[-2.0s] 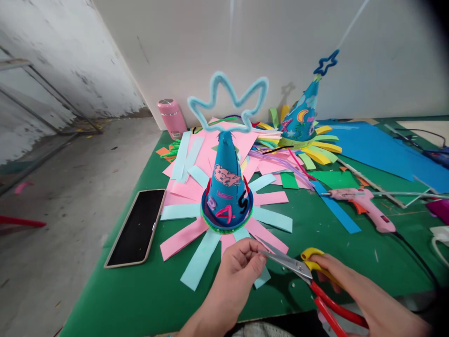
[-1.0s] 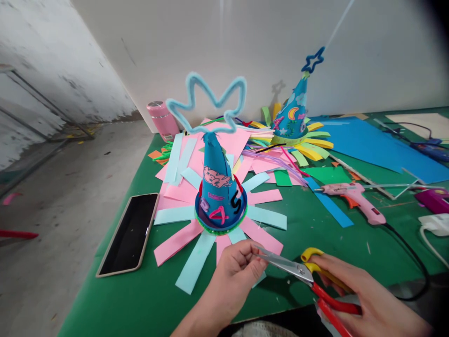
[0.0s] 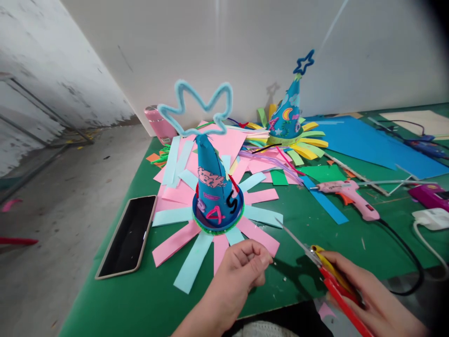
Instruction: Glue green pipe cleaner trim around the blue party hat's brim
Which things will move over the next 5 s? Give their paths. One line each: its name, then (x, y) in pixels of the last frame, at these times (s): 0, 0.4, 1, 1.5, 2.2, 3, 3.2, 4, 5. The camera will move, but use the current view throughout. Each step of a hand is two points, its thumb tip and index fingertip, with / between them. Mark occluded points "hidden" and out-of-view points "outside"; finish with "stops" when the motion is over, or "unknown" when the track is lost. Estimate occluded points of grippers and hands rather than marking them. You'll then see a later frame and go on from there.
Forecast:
red and yellow scissors: (323, 265) (322, 225) (324, 231) stops
left hand: (272, 254)/(267, 265) (260, 256)/(255, 261) (271, 263)/(270, 263) (245, 264)/(248, 274) (207, 245)/(203, 272) (228, 246)/(224, 264) (226, 250)/(223, 268) (228, 251)/(227, 265) (255, 251)/(257, 261)
right hand: (326, 289)/(313, 257) (327, 241)/(329, 224) (265, 276)/(266, 291) (319, 277)/(332, 300) (274, 277)/(265, 253) (296, 196)/(296, 195) (287, 168)/(289, 171) (316, 177)/(317, 169) (316, 232)/(311, 219)

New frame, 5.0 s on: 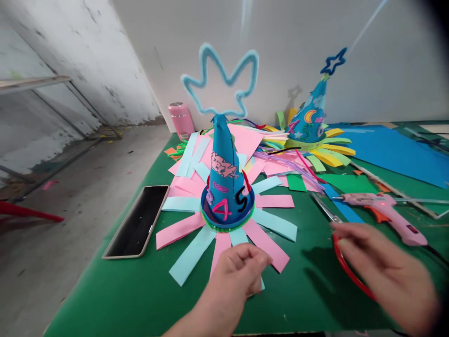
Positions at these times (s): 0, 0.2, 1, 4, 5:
pink hot glue gun: (384, 209) (384, 209) (384, 209) hidden (354, 221)
blue party hat with pink and blue paper fringe: (225, 181) (225, 181) (225, 181) (225, 188) (226, 191)
left hand: (267, 254)/(268, 267) (292, 265)/(283, 280) (267, 259)/(271, 267) (279, 281)/(279, 284) (201, 213)/(205, 218)
right hand: (343, 246)/(336, 230) (289, 272)/(282, 269) (334, 280)/(312, 250) unknown

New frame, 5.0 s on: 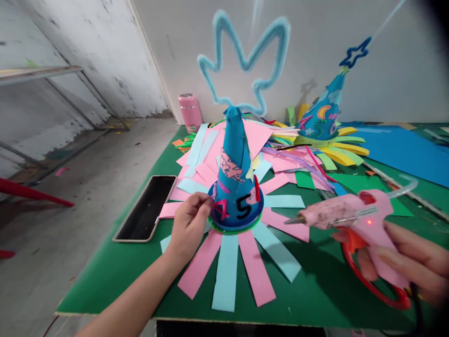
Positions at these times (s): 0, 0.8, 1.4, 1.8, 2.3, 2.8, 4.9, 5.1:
pink hot glue gun: (365, 220) (314, 237) (313, 236) (314, 234) (317, 236) (320, 235) (399, 215) (399, 215)
blue party hat with pink and blue paper fringe: (235, 182) (243, 179) stops
left hand: (209, 202)/(213, 207) (208, 195)/(211, 199) (213, 197)/(213, 205) (213, 197)/(214, 206) (212, 197)/(214, 207) (213, 197)/(214, 207) (282, 274)/(279, 296) (279, 267)/(279, 289)
right hand: (373, 248)/(356, 236) (312, 262)/(302, 233) (311, 263)/(303, 232) (309, 264)/(301, 232) (311, 265)/(303, 233) (312, 265)/(304, 234) (333, 268)/(327, 254) (279, 284)/(270, 273)

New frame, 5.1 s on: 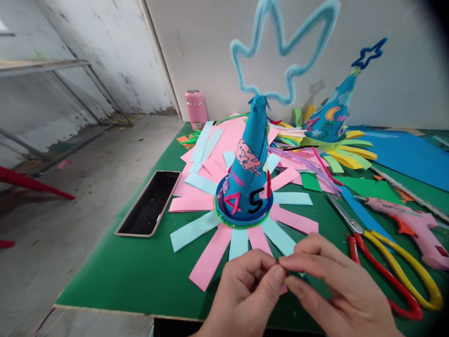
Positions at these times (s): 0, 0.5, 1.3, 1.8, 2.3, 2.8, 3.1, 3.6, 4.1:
left hand: (290, 268)/(288, 291) (270, 249)/(265, 276) (247, 266)/(259, 246) (248, 272)/(260, 249) (246, 273)/(260, 249) (244, 271)/(259, 249) (245, 271)/(259, 249) (247, 272)/(259, 249) (249, 268)/(259, 248)
right hand: (288, 286)/(279, 274) (276, 264)/(266, 257) (264, 229)/(262, 230) (260, 229)/(257, 230) (259, 227)/(257, 227) (261, 225)/(265, 227) (258, 224)/(266, 228) (259, 224)/(266, 228) (292, 210)/(290, 197)

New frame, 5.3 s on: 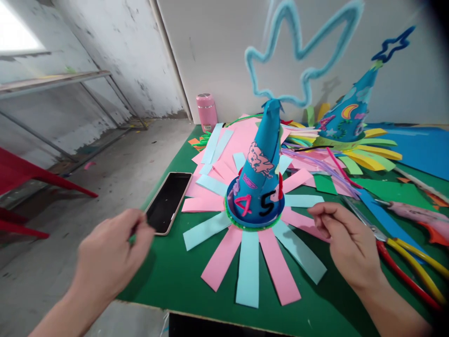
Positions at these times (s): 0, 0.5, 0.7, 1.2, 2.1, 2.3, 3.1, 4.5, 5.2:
blue party hat with pink and blue paper fringe: (258, 180) (258, 180) (258, 180) (260, 184) (261, 156) (261, 167) stops
left hand: (146, 223)/(145, 230) (157, 233)/(160, 216) (224, 225)/(224, 213) (198, 231)/(196, 220) (185, 237)/(184, 226) (193, 238)/(192, 227) (237, 230)/(245, 217) (237, 225)/(244, 213) (235, 226)/(244, 213)
right hand: (322, 214)/(309, 213) (305, 210)/(315, 176) (268, 205)/(287, 141) (261, 213)/(272, 135) (249, 164)/(283, 110) (248, 174)/(283, 130) (295, 228)/(298, 200) (285, 236)/(281, 210) (284, 234)/(281, 209)

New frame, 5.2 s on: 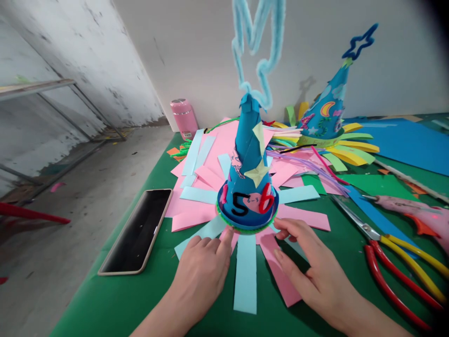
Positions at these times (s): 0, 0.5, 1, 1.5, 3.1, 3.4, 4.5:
left hand: (225, 249)/(233, 230) (224, 244)/(229, 266) (243, 238)/(262, 245) (258, 245)/(270, 241) (281, 262)/(274, 281) (280, 264)/(276, 280) (269, 271)/(270, 284)
right hand: (280, 253)/(272, 224) (287, 256)/(280, 237) (281, 285)/(269, 280) (278, 274)/(270, 270) (287, 265)/(274, 258) (290, 272)/(275, 259) unknown

